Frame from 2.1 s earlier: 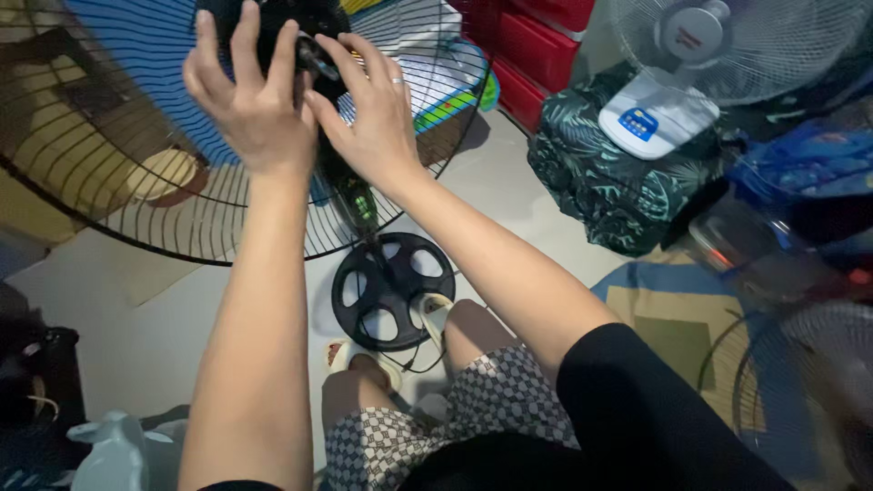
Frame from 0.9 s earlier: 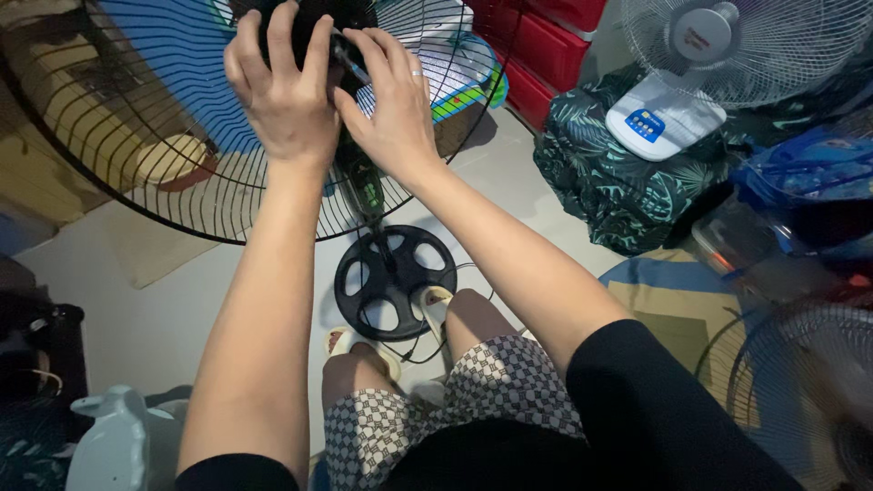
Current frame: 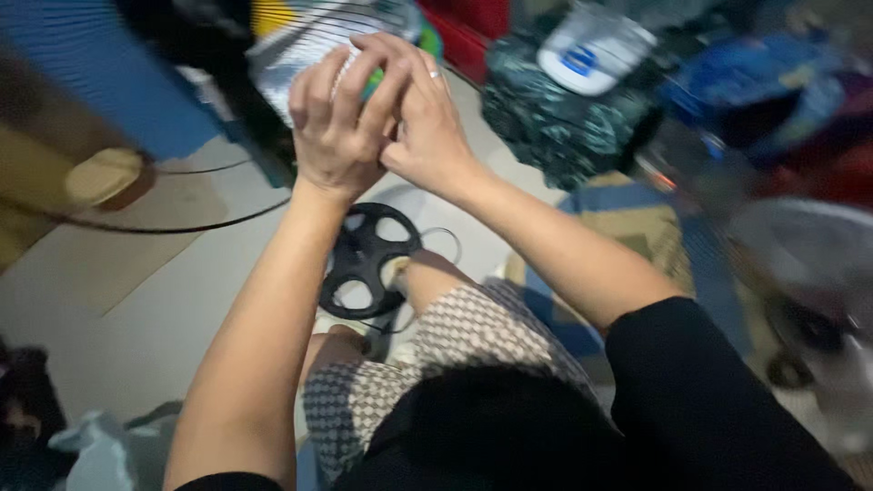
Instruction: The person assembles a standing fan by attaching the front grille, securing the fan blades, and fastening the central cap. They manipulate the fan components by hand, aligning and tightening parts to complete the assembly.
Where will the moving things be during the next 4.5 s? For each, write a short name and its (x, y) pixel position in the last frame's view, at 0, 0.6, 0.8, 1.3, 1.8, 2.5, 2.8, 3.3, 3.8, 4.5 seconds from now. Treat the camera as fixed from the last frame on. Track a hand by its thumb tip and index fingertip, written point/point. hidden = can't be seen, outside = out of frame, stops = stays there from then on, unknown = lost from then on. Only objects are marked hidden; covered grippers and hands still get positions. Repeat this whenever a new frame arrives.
black plastic locking ring nut: (788, 371) (788, 371) (788, 371) (774, 348) (689, 199) (300, 81) (269, 21) outside stops
black wire rear fan grille: (191, 48) (191, 48) (191, 48) (191, 48) (191, 48) (191, 48) (143, 8) outside outside outside
left hand: (391, 106)/(398, 63) (591, 236)/(661, 213) (624, 249)/(686, 240) (621, 256)/(681, 245) (596, 235)/(635, 182) (331, 121)/(295, 60) (242, 65)/outside (217, 33)/outside (212, 40)/outside (218, 44)/outside
right hand: (367, 119)/(365, 44) (713, 214)/(721, 194) (792, 278)/(795, 257) (755, 387)/(769, 346) (644, 223)/(658, 168) (323, 122)/(324, 60) (289, 65)/outside (243, 45)/outside (236, 34)/outside (236, 35)/outside

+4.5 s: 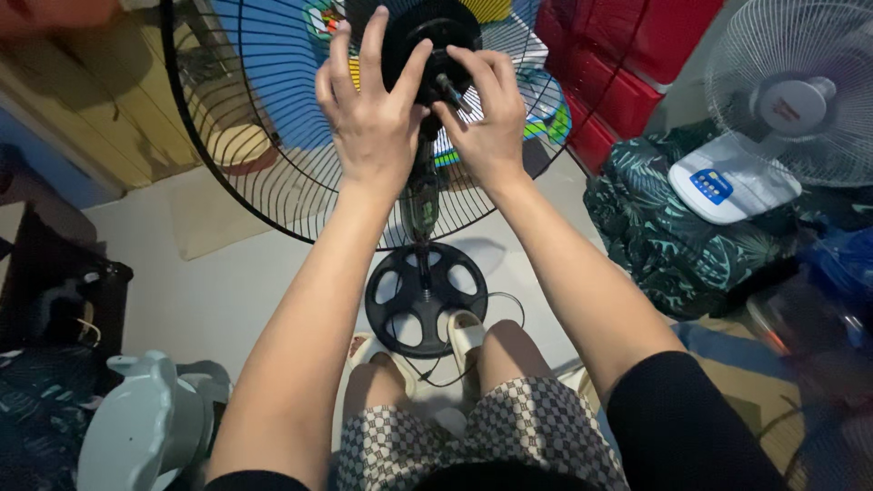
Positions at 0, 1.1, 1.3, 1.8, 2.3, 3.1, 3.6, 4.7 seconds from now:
left hand: (415, 106)/(425, 50) (421, 110)/(427, 53) (427, 113)/(427, 54) (426, 108)/(422, 53) (424, 112)/(415, 56) (424, 110)/(421, 52) (405, 102)/(414, 48) (410, 105)/(407, 54)
right hand: (435, 104)/(453, 49) (437, 107)/(452, 49) (440, 107)/(455, 49) (438, 105)/(453, 46) (448, 107)/(443, 48) (439, 103)/(455, 48) (433, 107)/(445, 45) (416, 94)/(457, 66)

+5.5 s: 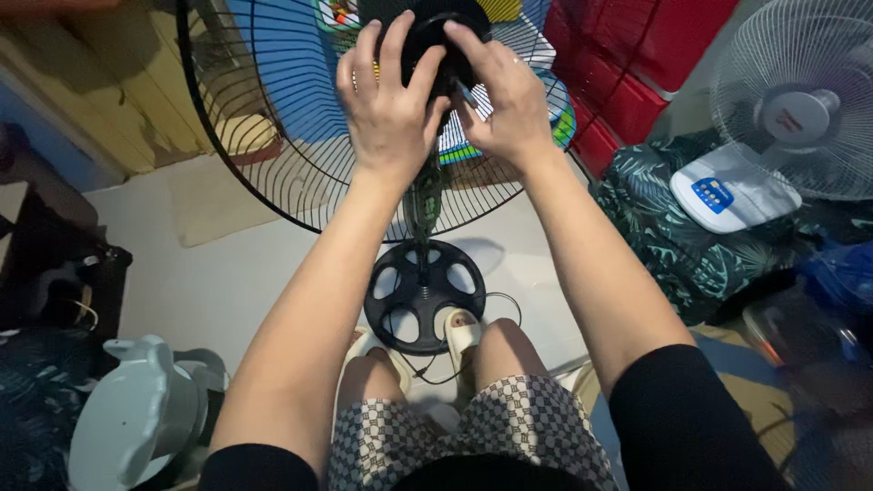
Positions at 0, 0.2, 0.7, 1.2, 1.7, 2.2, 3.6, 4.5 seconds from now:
left hand: (439, 102)/(438, 50) (438, 98)/(439, 45) (426, 87)/(432, 43) (431, 91)/(439, 42) (429, 93)/(421, 53) (431, 84)/(447, 34) (445, 110)/(420, 58) (443, 111)/(422, 57)
right hand: (451, 95)/(452, 29) (454, 94)/(457, 33) (429, 94)/(467, 46) (449, 95)/(474, 45) (459, 91)/(478, 62) (475, 97)/(481, 56) (476, 104)/(478, 70) (459, 113)/(475, 81)

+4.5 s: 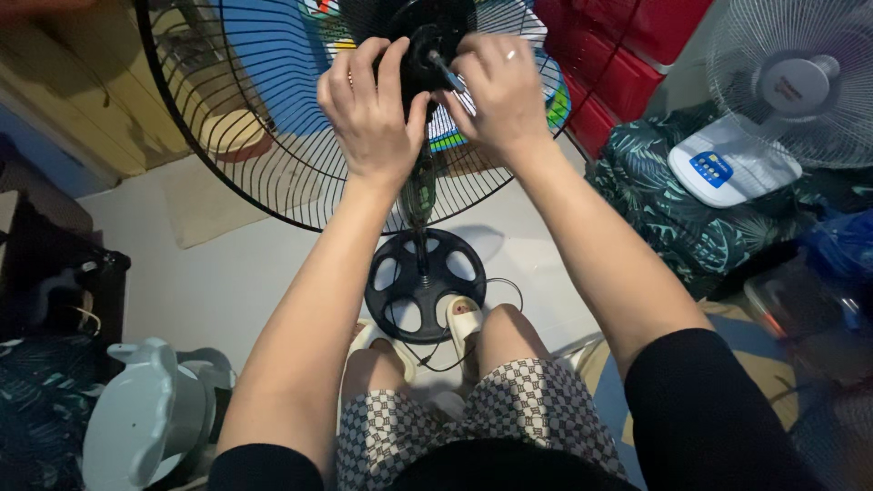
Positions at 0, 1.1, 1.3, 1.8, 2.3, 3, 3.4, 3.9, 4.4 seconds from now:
left hand: (426, 97)/(399, 41) (421, 95)/(409, 36) (419, 91)/(409, 33) (416, 88)/(400, 37) (412, 85)/(410, 36) (413, 94)/(402, 46) (409, 89)/(396, 40) (420, 97)/(395, 42) (415, 101)/(394, 47)
right hand: (443, 98)/(456, 64) (434, 85)/(449, 44) (444, 82)/(446, 32) (439, 81)/(446, 26) (426, 82)/(446, 87) (428, 94)/(447, 78) (456, 78)/(445, 28) (447, 79)/(455, 32) (429, 89)/(441, 21)

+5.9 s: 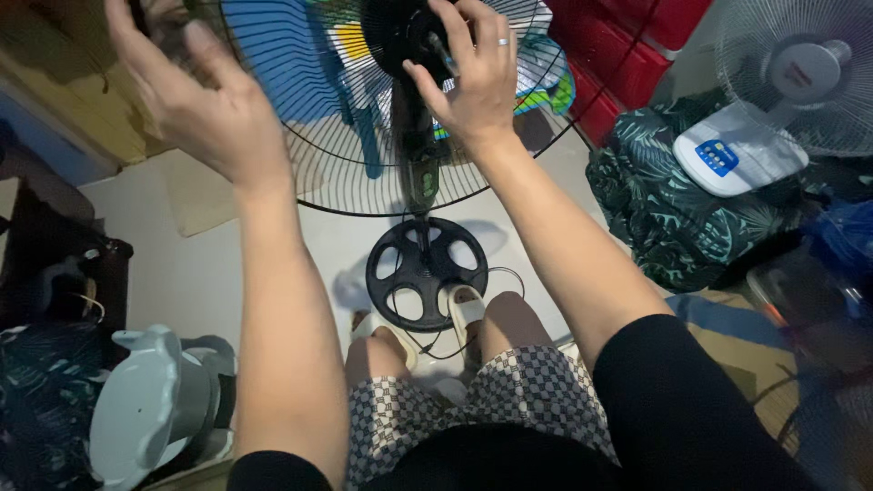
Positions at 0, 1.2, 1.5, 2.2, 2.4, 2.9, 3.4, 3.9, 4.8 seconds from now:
black plastic locking ring nut: (428, 35) (436, 34) (437, 34) (437, 31) (436, 32) (439, 35) (444, 37) (444, 34) (451, 34)
left hand: (183, 25)/outside (188, 65)/(157, 19) (187, 62)/(157, 18) (192, 64)/(164, 18) (192, 66)/(162, 20) (195, 64)/(165, 18) (198, 65)/(166, 21) (199, 62)/(175, 15) (205, 66)/(178, 18)
right hand: (418, 65)/(440, 0) (432, 88)/(455, 6) (465, 70)/(454, 11) (440, 67)/(461, 9) (441, 72)/(460, 10) (446, 68)/(465, 14) (442, 76)/(469, 11) (429, 66)/(470, 9) (432, 63)/(474, 9)

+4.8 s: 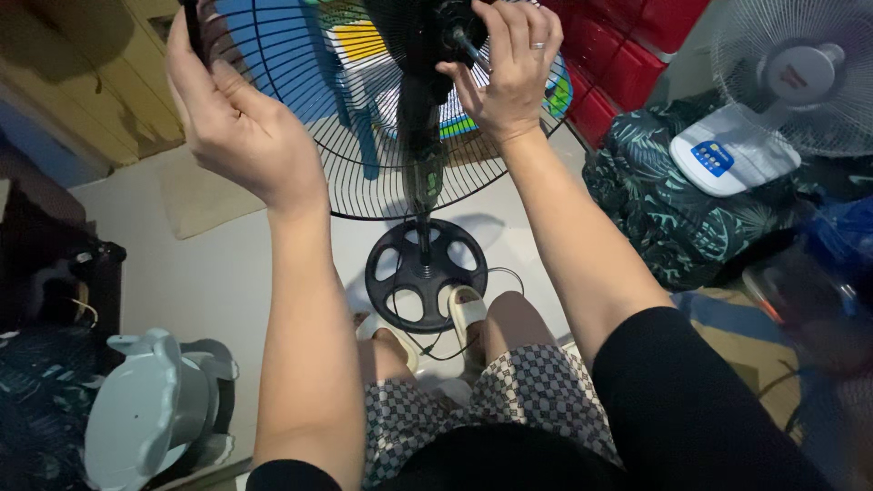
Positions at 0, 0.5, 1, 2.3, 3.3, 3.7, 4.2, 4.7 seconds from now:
translucent grey fan blade: hidden hidden outside outside (687, 240) (527, 124) (518, 100) (522, 133)
black wire rear fan grille: (416, 27) (399, 86) stops
left hand: (212, 62)/(186, 12) (276, 68)/(190, 47) (678, 204)/(718, 150) (714, 359)/(777, 355) (596, 213)/(596, 192) (512, 160)/(501, 142) (526, 195)/(508, 176) (481, 140)/(465, 107)
right hand: (438, 59)/(481, 4) (465, 75)/(508, 32) unknown

